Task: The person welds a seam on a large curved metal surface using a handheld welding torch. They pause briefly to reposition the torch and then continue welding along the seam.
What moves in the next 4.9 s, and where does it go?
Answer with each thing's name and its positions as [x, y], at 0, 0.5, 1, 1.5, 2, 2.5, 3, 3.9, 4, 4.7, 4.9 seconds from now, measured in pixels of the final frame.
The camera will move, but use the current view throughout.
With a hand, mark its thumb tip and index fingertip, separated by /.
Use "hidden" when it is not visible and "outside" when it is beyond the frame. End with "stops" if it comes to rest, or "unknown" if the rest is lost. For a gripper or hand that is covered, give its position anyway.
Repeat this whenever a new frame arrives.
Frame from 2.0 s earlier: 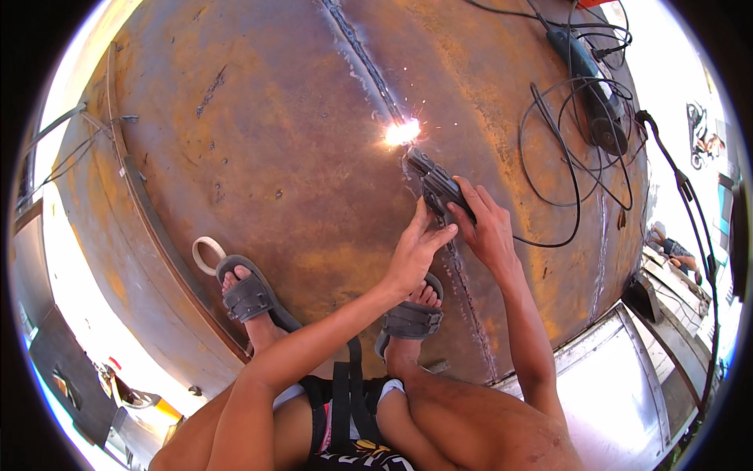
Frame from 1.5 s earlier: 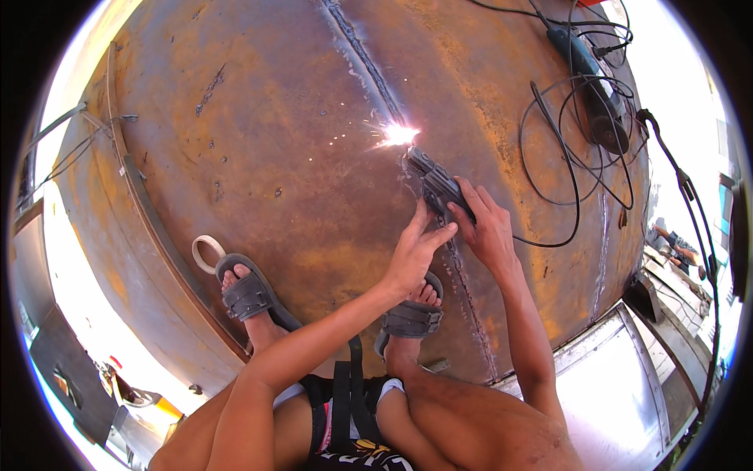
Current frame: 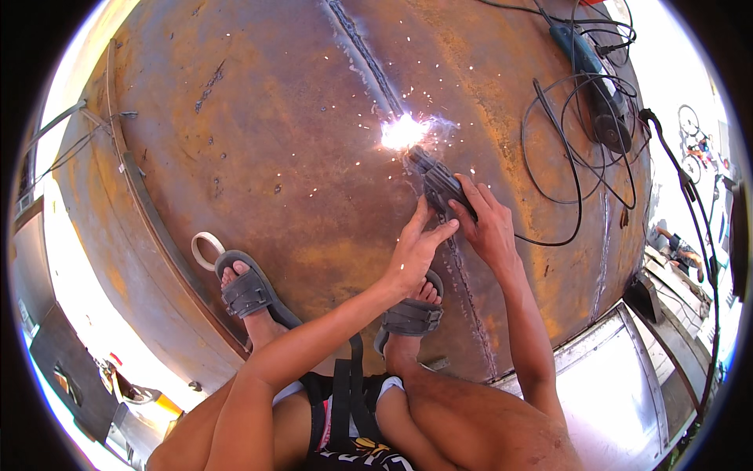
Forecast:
black welding electrode holder: [441, 183] [440, 182] [443, 182] [459, 198] [444, 197] [469, 178] [503, 136] [503, 3] [508, 3] hidden [709, 168]
left hand: [455, 222]/[435, 194] [455, 222]/[435, 198] [455, 229]/[427, 196] [466, 250]/[433, 213] [457, 244]/[425, 209] [458, 246]/[436, 198] [532, 159]/[519, 152] [490, 13]/outside [488, 8]/outside unknown
right hand: [452, 203]/[459, 174] [453, 204]/[460, 175] [454, 208]/[462, 178] [465, 220]/[478, 194] [454, 220]/[465, 194] [472, 203]/[480, 182] [508, 169]/[486, 152] [626, 124]/[621, 117] [631, 134]/[626, 127] outside/[448, 469] [345, 438]/[356, 430]

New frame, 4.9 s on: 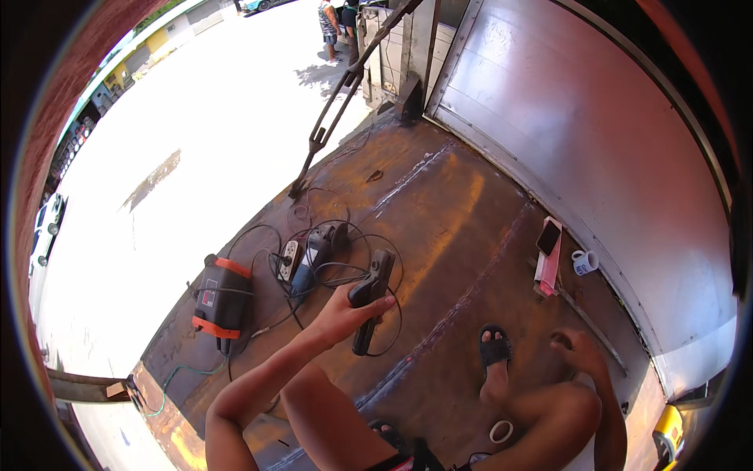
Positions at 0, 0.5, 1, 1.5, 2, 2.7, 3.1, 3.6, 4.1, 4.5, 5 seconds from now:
black welding electrode holder: [373, 294] [395, 281] [395, 282] [399, 281] [385, 283] [422, 282] [413, 282] [407, 314] [427, 313] [433, 316] [446, 263]
long welding rod: hidden hidden hidden hidden hidden [593, 363] [559, 332] [429, 227] [452, 220] [457, 225] [398, 205]
left hand: [394, 300]/[383, 305] [412, 290]/[393, 278] [407, 289]/[388, 275] [414, 290]/[394, 275] [398, 291]/[380, 278] [437, 292]/[414, 281] [434, 288]/[420, 287] [425, 333]/[418, 317] [440, 333]/[438, 322] [438, 335]/[441, 323] [423, 256]/[438, 254]
right hand: [552, 348]/[554, 338] [556, 356]/[559, 353] [541, 303]/[539, 308] [535, 291]/[539, 294] [548, 297]/[554, 298] [628, 366]/[626, 364] [559, 251]/[552, 235] [422, 258]/[413, 252] [447, 262]/[437, 261] [457, 268]/[444, 267] [439, 282]/[435, 262]

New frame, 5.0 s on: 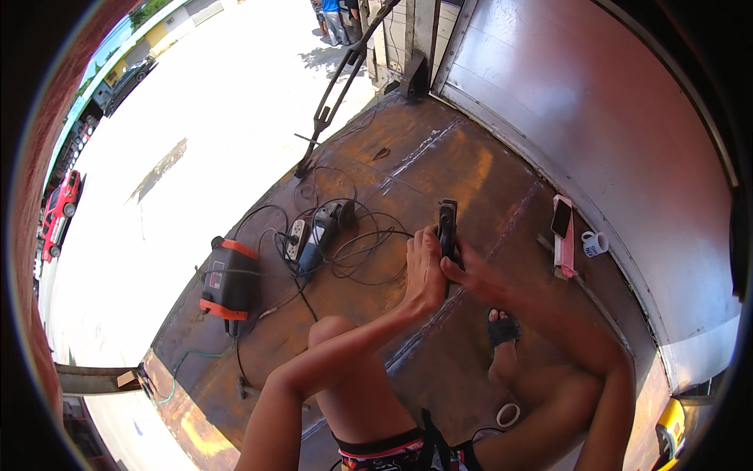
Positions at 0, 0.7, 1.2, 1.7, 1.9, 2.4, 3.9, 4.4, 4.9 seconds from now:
black welding electrode holder: [448, 239] [453, 258] [461, 256] [462, 257] [464, 258] [461, 260] [600, 223] [590, 285] [544, 214]
long welding rod: [398, 181] [372, 216] [359, 214] [360, 216] [363, 216] [364, 215] [587, 118] [578, 198] hidden
black welding cable: [388, 232] [388, 232] [388, 232] [388, 232] [388, 232] [388, 232] [444, 228] [461, 254] [414, 202]
left hand: [424, 232]/[441, 231] [351, 211]/[363, 204] [366, 211]/[373, 206] [363, 213]/[372, 209] [362, 213]/[371, 208] [372, 214]/[381, 209] [413, 249]/[400, 257] [411, 244]/[393, 268] [387, 205]/[381, 201]
right hand: [440, 259]/[437, 239] [439, 273]/[445, 261] [449, 263]/[456, 264] [447, 255]/[457, 264] [446, 252]/[456, 266] [444, 250]/[452, 261] [611, 186]/[602, 210] [606, 258]/[592, 268] [562, 202]/[541, 199]

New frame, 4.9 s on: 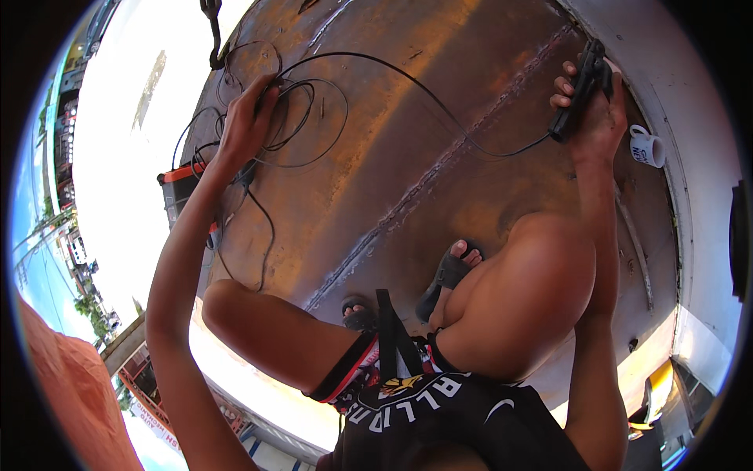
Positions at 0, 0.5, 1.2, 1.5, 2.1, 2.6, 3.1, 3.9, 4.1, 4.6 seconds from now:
black welding electrode holder: [581, 88] [586, 49] [626, 88] [547, 115] [534, 105] [513, 26] [496, 24] [488, 66] [490, 66] [541, 99]
long welding rod: hidden hidden [606, 17] [555, 49] [556, 43] outside outside [527, 14] [529, 17] [582, 41]
pink welding rod box: [603, 153] [603, 153] [603, 153] [603, 153] [603, 153] [603, 153] [623, 116] [609, 240] [609, 244] [631, 196]
smartphone: [612, 95] [612, 95] [612, 95] [612, 95] [612, 95] [612, 95] [613, 93] [631, 236] [633, 239] [645, 193]
black welding cable: [353, 54] [375, 19] [487, 118] [365, 83] stops
left hand: [279, 86]/[279, 77] [284, 34]/[287, 19] [503, 72]/[490, 86] [542, 25]/[543, 44] [543, 69]/[540, 82] [516, 30]/[523, 33] [496, 23]/[506, 23] [497, 77]/[487, 54] [497, 76]/[489, 55] [541, 115]/[545, 95]
right hand: [618, 79]/[577, 58] [611, 27]/[566, 20] [627, 77]/[616, 91] [521, 96]/[534, 121] [492, 78]/[530, 106] [584, 89]/[632, 110] [589, 102]/[628, 100] [610, 226]/[641, 252] [616, 222]/[641, 257] [480, 126]/[495, 121]

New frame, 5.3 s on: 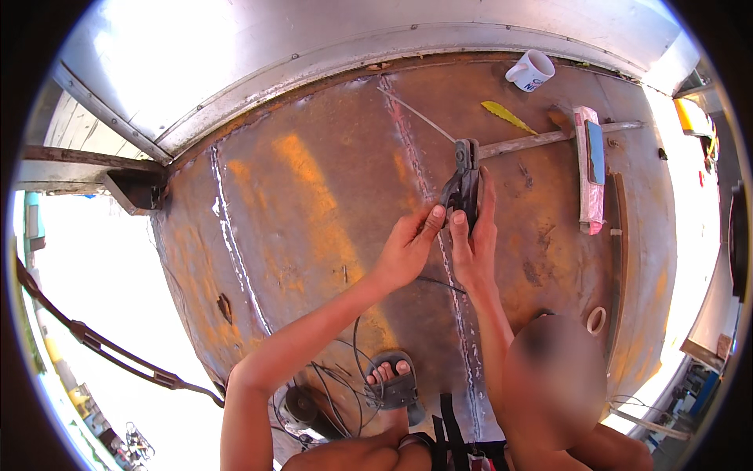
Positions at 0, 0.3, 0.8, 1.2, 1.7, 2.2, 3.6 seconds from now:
black welding electrode holder: [465, 186] [472, 179] [464, 166] [475, 180] [468, 165] stops
long welding rod: [418, 114] [426, 106] [423, 99] stops
left hand: [439, 212]/[451, 211] [430, 189]/[448, 191] [426, 181]/[444, 184] [435, 185]/[449, 182] [425, 182]/[444, 187] [424, 184]/[446, 188] [418, 185]/[442, 188]
right hand: [447, 208]/[488, 169] [439, 199]/[487, 161] [437, 191]/[476, 157] [460, 182]/[464, 175] [439, 178]/[474, 158] [433, 185]/[469, 164] [429, 185]/[452, 187]

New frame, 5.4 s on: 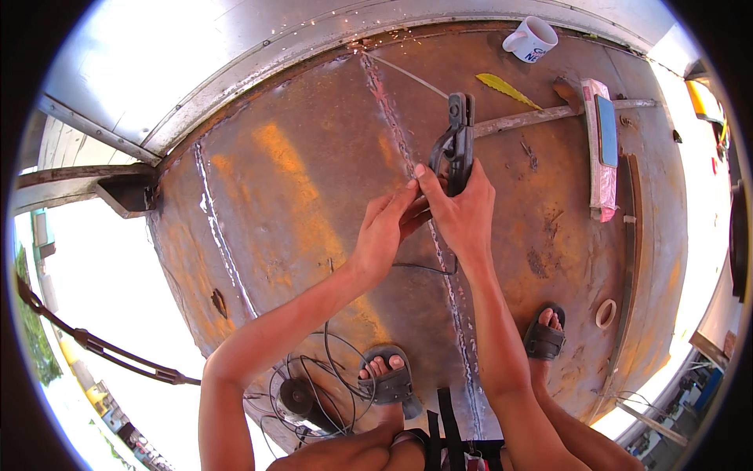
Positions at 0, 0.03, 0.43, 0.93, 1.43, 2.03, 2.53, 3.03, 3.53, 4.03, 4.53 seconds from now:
black welding electrode holder: [458, 144] [458, 144] [454, 133] [456, 137] [455, 140] [446, 129] [448, 134] stops
long welding rod: [407, 74] [407, 74] [406, 66] [406, 69] [404, 70] [397, 63] [400, 68] stops
left hand: [407, 180]/[433, 182] [407, 182]/[433, 183] [403, 171]/[429, 171] [404, 176]/[433, 175] [401, 174]/[430, 176] [396, 168]/[429, 170] [398, 175]/[431, 176] stops

